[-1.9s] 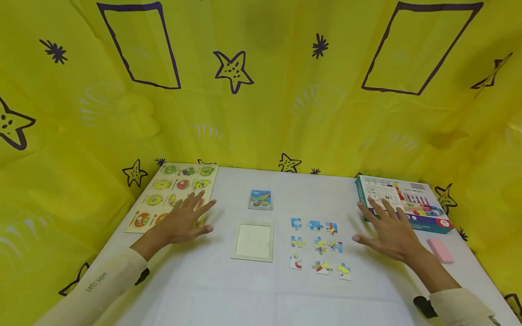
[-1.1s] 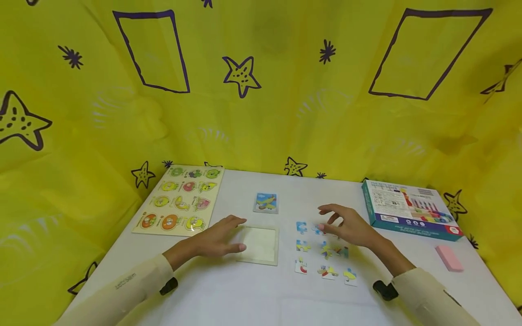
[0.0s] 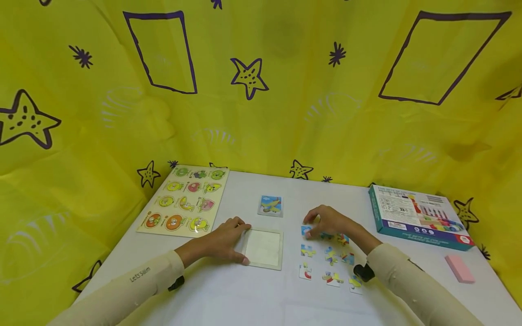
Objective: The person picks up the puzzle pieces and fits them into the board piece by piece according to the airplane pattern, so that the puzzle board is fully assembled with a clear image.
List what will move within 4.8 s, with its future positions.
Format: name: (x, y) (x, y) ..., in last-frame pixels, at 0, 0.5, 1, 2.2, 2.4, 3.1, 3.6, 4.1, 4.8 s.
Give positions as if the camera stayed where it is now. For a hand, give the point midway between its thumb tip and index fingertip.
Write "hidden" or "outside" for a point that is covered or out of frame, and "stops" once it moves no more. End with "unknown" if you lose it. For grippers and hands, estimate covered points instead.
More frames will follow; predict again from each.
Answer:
blue sky corner puzzle piece: (306, 231) (306, 231) (307, 229) (283, 233) (277, 234) (260, 233) (259, 233) stops
right hand: (308, 231) (309, 233) (310, 232) (287, 235) (280, 234) (263, 232) (262, 234) stops

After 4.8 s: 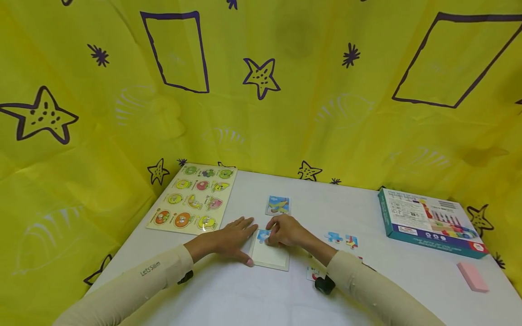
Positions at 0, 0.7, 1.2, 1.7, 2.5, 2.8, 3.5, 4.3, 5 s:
blue sky edge puzzle piece: (334, 237) (334, 237) (334, 237) (334, 237) hidden hidden (334, 237) (334, 235) (318, 232)
right hand: (270, 238) (271, 239) (269, 237) (269, 237) (287, 225) (313, 223) (339, 239) (341, 239) (323, 236)

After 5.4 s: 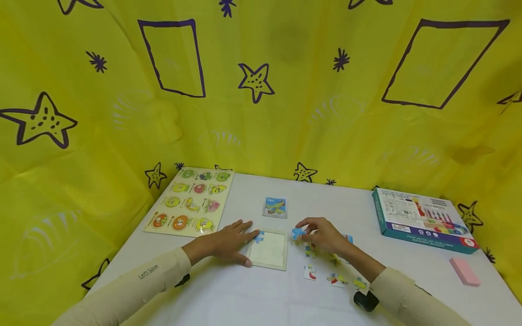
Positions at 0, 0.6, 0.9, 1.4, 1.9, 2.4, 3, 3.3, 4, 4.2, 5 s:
blue sky edge puzzle piece: (299, 233) (277, 234) (271, 234) stops
right hand: (302, 234) (280, 236) (276, 235) (273, 237) (273, 238) (273, 239) (274, 237) (283, 236) (320, 235) (336, 234) (352, 242)

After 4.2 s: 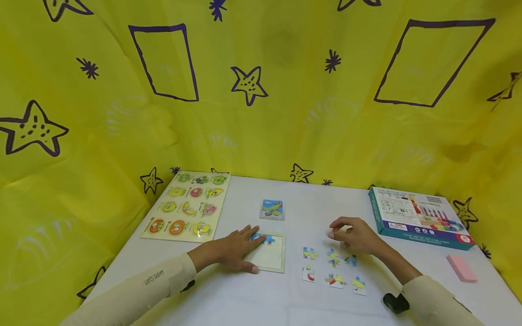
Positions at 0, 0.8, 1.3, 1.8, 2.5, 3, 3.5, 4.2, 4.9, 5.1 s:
puzzle piece with red airplane tail: hidden (345, 240) (346, 239) (334, 234) (294, 237) (283, 239) (279, 239) stops
right hand: (333, 234) (349, 242) (349, 242) (335, 235) (298, 237) (288, 238) (284, 239) (281, 243) stops

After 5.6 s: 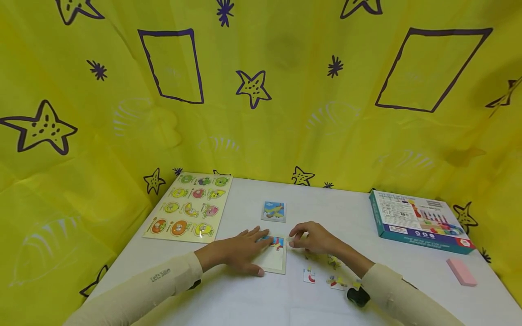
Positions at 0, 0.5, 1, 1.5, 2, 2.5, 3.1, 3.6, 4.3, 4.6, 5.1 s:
blue and yellow wing puzzle piece: (311, 254) (311, 254) (311, 254) (311, 254) (311, 254) (312, 253) (311, 255) (309, 249) (294, 248) (283, 246) (274, 249)
right hand: (293, 242) (316, 245) (324, 253) (315, 258) (316, 258) (317, 257) (317, 259) (313, 254) (297, 253) (288, 250) (279, 249)

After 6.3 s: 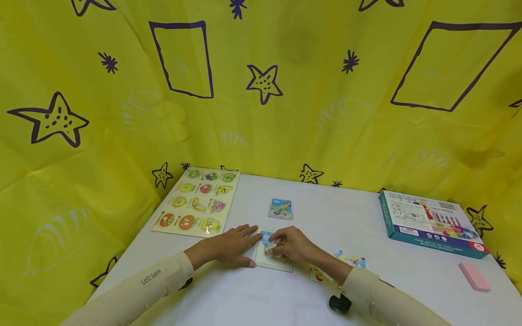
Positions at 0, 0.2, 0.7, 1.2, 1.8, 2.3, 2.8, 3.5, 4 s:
right hand: (272, 249) (272, 249) (269, 248) (270, 250) (270, 249) (272, 249) (273, 247) (308, 245) (332, 247)

